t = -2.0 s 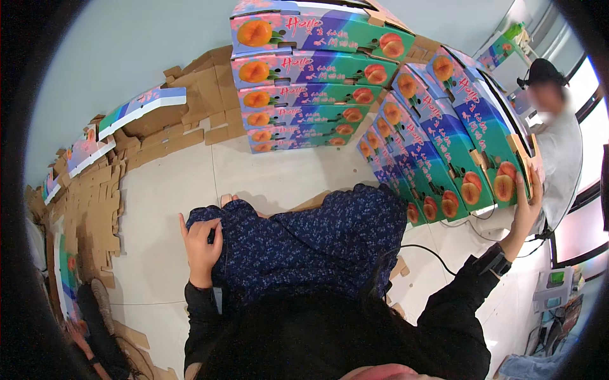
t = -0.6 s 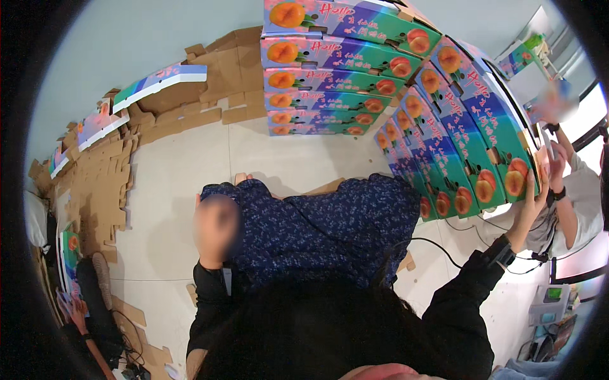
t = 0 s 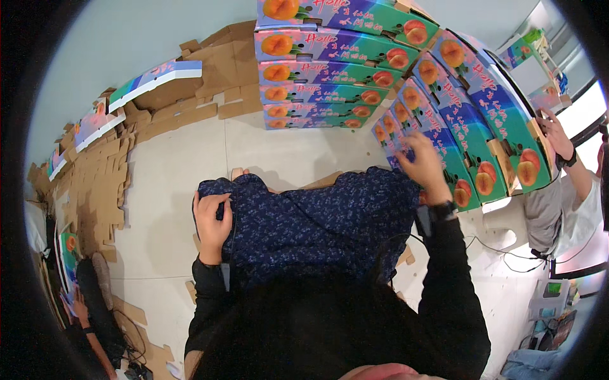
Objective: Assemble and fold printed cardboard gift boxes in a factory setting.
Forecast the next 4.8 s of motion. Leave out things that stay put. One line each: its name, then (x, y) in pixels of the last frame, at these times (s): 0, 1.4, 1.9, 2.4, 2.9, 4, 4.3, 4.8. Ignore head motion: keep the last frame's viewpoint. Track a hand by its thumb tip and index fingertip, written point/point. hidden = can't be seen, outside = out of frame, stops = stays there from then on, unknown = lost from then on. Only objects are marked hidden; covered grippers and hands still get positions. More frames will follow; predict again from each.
right hand: (401, 153)/(404, 141) (411, 126)/(417, 121) (431, 134)/(427, 135) (433, 140)/(428, 147) (448, 178)/(447, 188) (455, 207)/(474, 215) (443, 196)/(468, 198) (437, 189)/(471, 195)

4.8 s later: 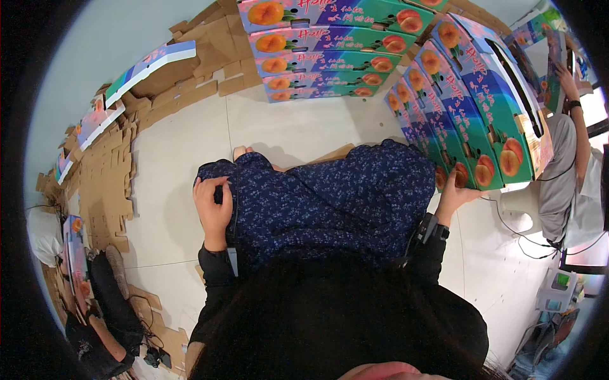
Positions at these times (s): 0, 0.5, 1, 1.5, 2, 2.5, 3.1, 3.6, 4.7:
peach-print gift box: (496, 95) (496, 95) (496, 95) (496, 95) (496, 95) (496, 95) (493, 117) (496, 110) (492, 79)
peach-print gift box: (461, 118) (461, 118) (461, 118) (461, 118) (461, 118) (461, 118) (452, 123) (459, 123) (458, 101)
peach-print gift box: (440, 127) (440, 127) (440, 127) (440, 127) (440, 127) (440, 127) (433, 128) (435, 127) (437, 113)
peach-print gift box: (422, 132) (422, 132) (422, 132) (422, 132) (422, 132) (422, 132) (416, 136) (418, 135) (418, 120)
left hand: (225, 184)/(225, 181) (223, 185)/(224, 182) (223, 184)/(224, 182) (223, 185)/(223, 181) (221, 186)/(221, 183) (345, 144)/(351, 135) (411, 167)/(410, 174) (417, 175)/(417, 183) (379, 128)/(380, 133)
right hand: (457, 168)/(493, 177) (433, 176)/(451, 171) (434, 172)/(442, 168) (431, 169)/(447, 171) (426, 171)/(445, 171) (432, 176)/(450, 179) (435, 186)/(444, 187) (435, 179)/(443, 180) (433, 198)/(439, 196)

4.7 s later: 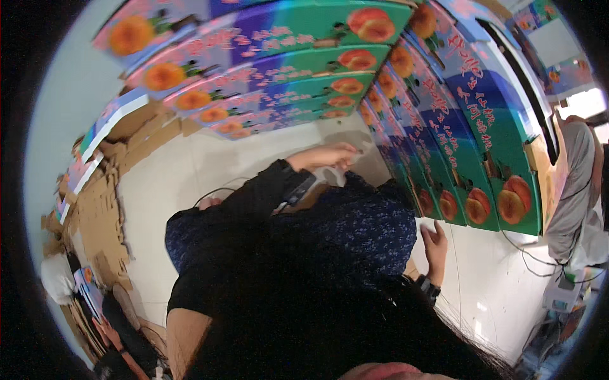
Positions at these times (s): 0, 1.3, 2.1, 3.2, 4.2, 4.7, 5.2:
peach-print gift box: hidden (135, 351) (135, 351) (141, 310) (82, 297) (116, 234) (172, 200)
left hand: (355, 158)/(358, 160) (189, 183)/(194, 187) (221, 307)/(223, 302) (166, 266)/(151, 275) (172, 283)/(141, 268) (231, 281)/(217, 264) (156, 288)/(101, 311)
right hand: (423, 229)/(432, 222) (310, 246)/(309, 235) (317, 237)/(315, 229) (319, 228)/(319, 222) (215, 297)/(199, 240) (241, 256)/(238, 230) (293, 245)/(295, 208)

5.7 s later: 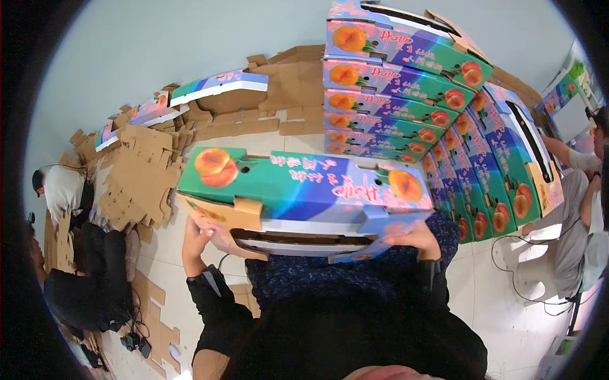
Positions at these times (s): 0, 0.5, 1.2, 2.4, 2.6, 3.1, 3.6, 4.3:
peach-print gift box: (304, 204) (296, 183) (583, 128) (537, 135) (538, 133) (519, 141) stops
left hand: (210, 232)/(203, 205) (200, 196)/(210, 188) (263, 191)/(258, 175) (267, 199)/(266, 187) (265, 200)/(264, 189) (258, 205)/(254, 191) (221, 219)/(214, 209) (231, 206)/(225, 195)
right hand: (388, 243)/(384, 216) (371, 215)/(373, 192) (574, 244)/(572, 226) (581, 191)/(560, 185) (575, 201)/(556, 203) (493, 196)/(498, 175) (372, 231)/(373, 222) (366, 231)/(367, 228)

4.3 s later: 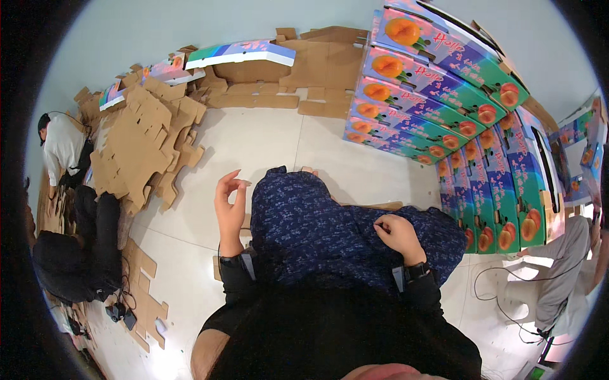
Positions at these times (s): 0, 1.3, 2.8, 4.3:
peach-print gift box: (457, 52) (454, 41) (316, 231) (254, 145)
left hand: (243, 184)/(238, 171) (295, 192)/(295, 189) (193, 221)/(213, 207) (252, 185)/(244, 161)
right hand: (378, 228)/(379, 225) (487, 93)/(490, 52) (376, 193)/(374, 187) (397, 191)/(398, 185)

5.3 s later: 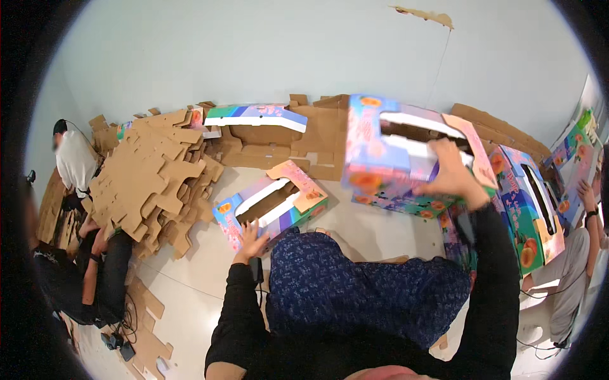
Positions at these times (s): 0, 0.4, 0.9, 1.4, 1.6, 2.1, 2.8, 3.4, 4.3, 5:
peach-print gift box: (417, 147) (340, 210) (259, 188) (261, 191) (266, 198) (273, 195) (260, 198) stops
peach-print gift box: (395, 197) (395, 197) (395, 197) (395, 197) (395, 197) (395, 197) (419, 143) (418, 153) (364, 208) (249, 186)
left hand: (271, 240)/(259, 220) (285, 271)/(280, 251) (214, 258)/(223, 249) (217, 226)/(229, 225) (221, 218)/(229, 218) (276, 203)/(263, 181) (278, 208)/(264, 192) (283, 209)/(267, 193) (300, 257)/(285, 220) (209, 217)/(221, 213)
right hand: (420, 186)/(431, 141) (353, 263)/(346, 227) (336, 243)/(320, 231) (411, 257)/(402, 250) (408, 258)/(398, 252) (400, 260)/(393, 255) (434, 176)/(447, 163) (420, 190)/(429, 156) (386, 260)/(383, 226) (389, 252)/(383, 244)

